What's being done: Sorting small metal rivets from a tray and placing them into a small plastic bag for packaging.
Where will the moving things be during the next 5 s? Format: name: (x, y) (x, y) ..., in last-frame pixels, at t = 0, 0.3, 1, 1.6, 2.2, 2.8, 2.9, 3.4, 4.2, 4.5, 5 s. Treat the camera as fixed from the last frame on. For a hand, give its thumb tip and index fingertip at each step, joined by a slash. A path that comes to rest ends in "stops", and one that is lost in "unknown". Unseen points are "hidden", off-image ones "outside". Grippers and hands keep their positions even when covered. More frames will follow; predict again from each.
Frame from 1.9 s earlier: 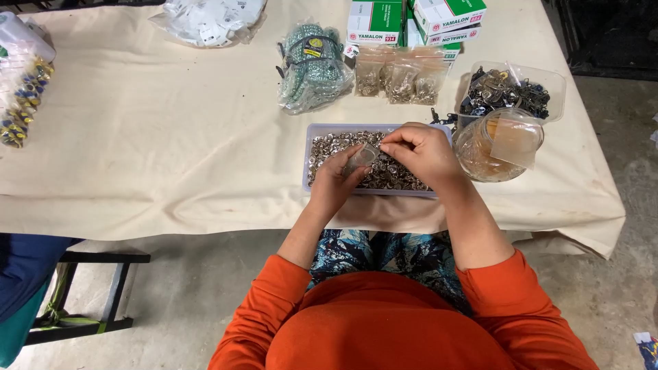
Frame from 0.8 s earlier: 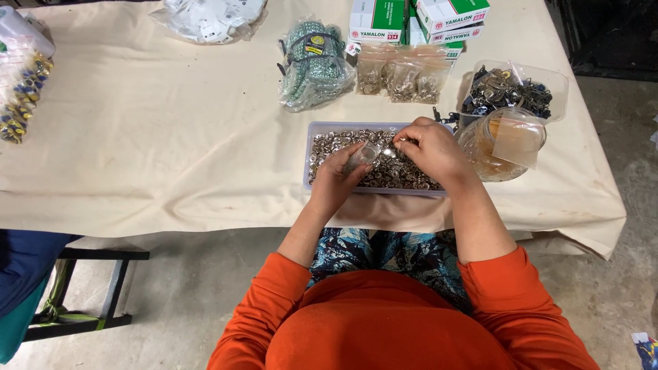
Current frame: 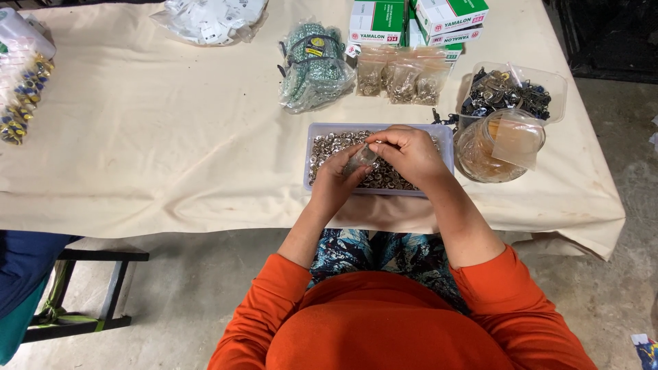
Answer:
small clear zip bag of rivets: (360, 159) (362, 159) (364, 157) (364, 159) (364, 159) (368, 157) (369, 154) (413, 102) (375, 81) stops
left hand: (372, 169)/(365, 145) (372, 168)/(365, 145) (372, 169)/(365, 145) (371, 169)/(364, 146) (370, 172)/(366, 146) (373, 176)/(372, 153) (377, 172)/(374, 163) (386, 192)/(372, 156) (385, 191)/(383, 163) stops
right hand: (374, 144)/(368, 140) (378, 139)/(371, 135) (389, 147)/(384, 142) (388, 140)/(384, 137) (386, 157)/(369, 133) (371, 153)/(383, 151) (377, 147)/(382, 143) (429, 103)/(424, 99) (386, 88)/(391, 76) (383, 89)/(397, 65) (472, 171)/(498, 119)

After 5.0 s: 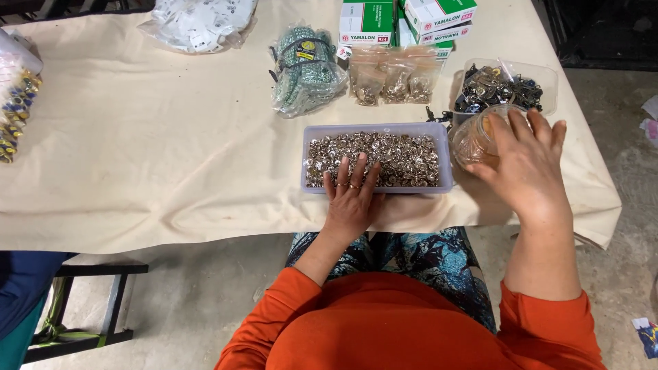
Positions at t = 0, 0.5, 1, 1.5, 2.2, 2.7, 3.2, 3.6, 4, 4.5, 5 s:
small clear zip bag: (504, 132) (465, 137) (374, 196) (386, 208) (375, 247) (376, 247) (347, 162) (352, 156) (361, 161) (368, 163) (368, 162)
left hand: (383, 192)/(377, 164) (390, 193)/(380, 163) (375, 172)/(385, 163) (400, 192)/(401, 200) (394, 223)/(408, 208) (390, 245)/(405, 227) (356, 172)/(343, 137) (362, 164)/(350, 134) (372, 172)/(361, 139) (380, 175)/(370, 140) (379, 174)/(369, 142)
right hand: (469, 168)/(492, 115) (478, 152)/(474, 144) (391, 219)/(386, 203) (400, 198)/(391, 183) (396, 237)/(378, 236) (395, 241)/(390, 246) (372, 190)/(352, 178) (385, 176)/(379, 169) (397, 145)/(392, 144) (394, 140)/(389, 140) (383, 144)/(375, 140)

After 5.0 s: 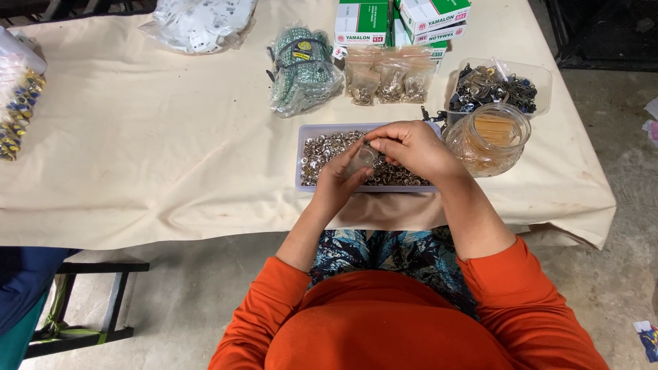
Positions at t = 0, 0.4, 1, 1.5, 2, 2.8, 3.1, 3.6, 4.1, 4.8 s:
right hand: (375, 142)/(367, 138) (376, 141)/(370, 135) (376, 149)/(368, 139) (372, 146)/(364, 137) (374, 144)/(369, 136) (391, 147)/(388, 144) (376, 149)/(369, 145) (376, 152)/(369, 142) (373, 145)/(366, 140) (372, 149)/(363, 148)

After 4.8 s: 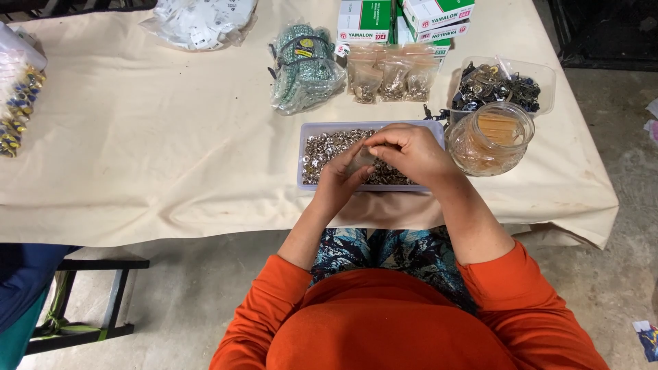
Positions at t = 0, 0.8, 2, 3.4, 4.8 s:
right hand: (376, 147)/(366, 145) (394, 149)/(388, 145) (381, 142)/(376, 135) (378, 149)/(370, 142) (371, 153)/(364, 148)

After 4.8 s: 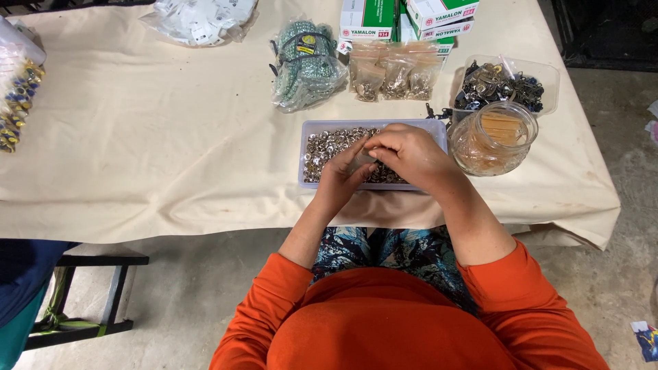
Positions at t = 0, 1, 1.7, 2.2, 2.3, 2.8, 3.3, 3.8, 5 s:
small metal rivet: hidden (391, 137) (375, 134) (376, 133) (375, 134) (372, 144) hidden hidden hidden
right hand: (373, 152)/(366, 147) (398, 144)/(393, 136) (383, 137)/(376, 128) (385, 137)/(381, 127) (384, 138)/(377, 131) (373, 144)/(366, 135) (387, 155)/(384, 153) (394, 137)/(389, 134) (374, 136)/(373, 138)

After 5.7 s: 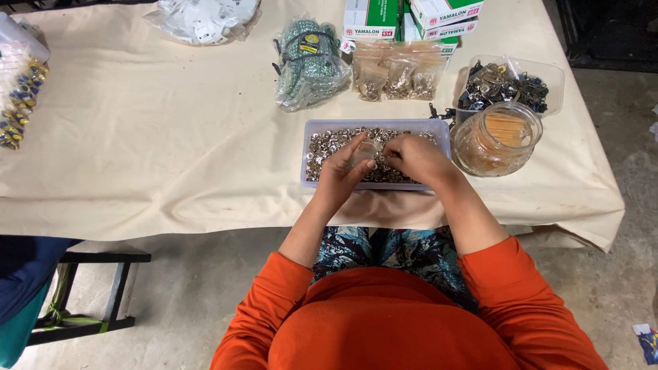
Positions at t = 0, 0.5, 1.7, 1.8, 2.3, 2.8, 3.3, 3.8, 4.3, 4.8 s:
right hand: (385, 164)/(385, 160) (393, 149)/(396, 147) (377, 144)/(369, 137) (376, 145)/(367, 138) (388, 166)/(378, 152) (391, 135)/(386, 130) (376, 138)/(371, 134) (381, 134)/(374, 130) (395, 151)/(389, 151) (383, 143)/(375, 141)

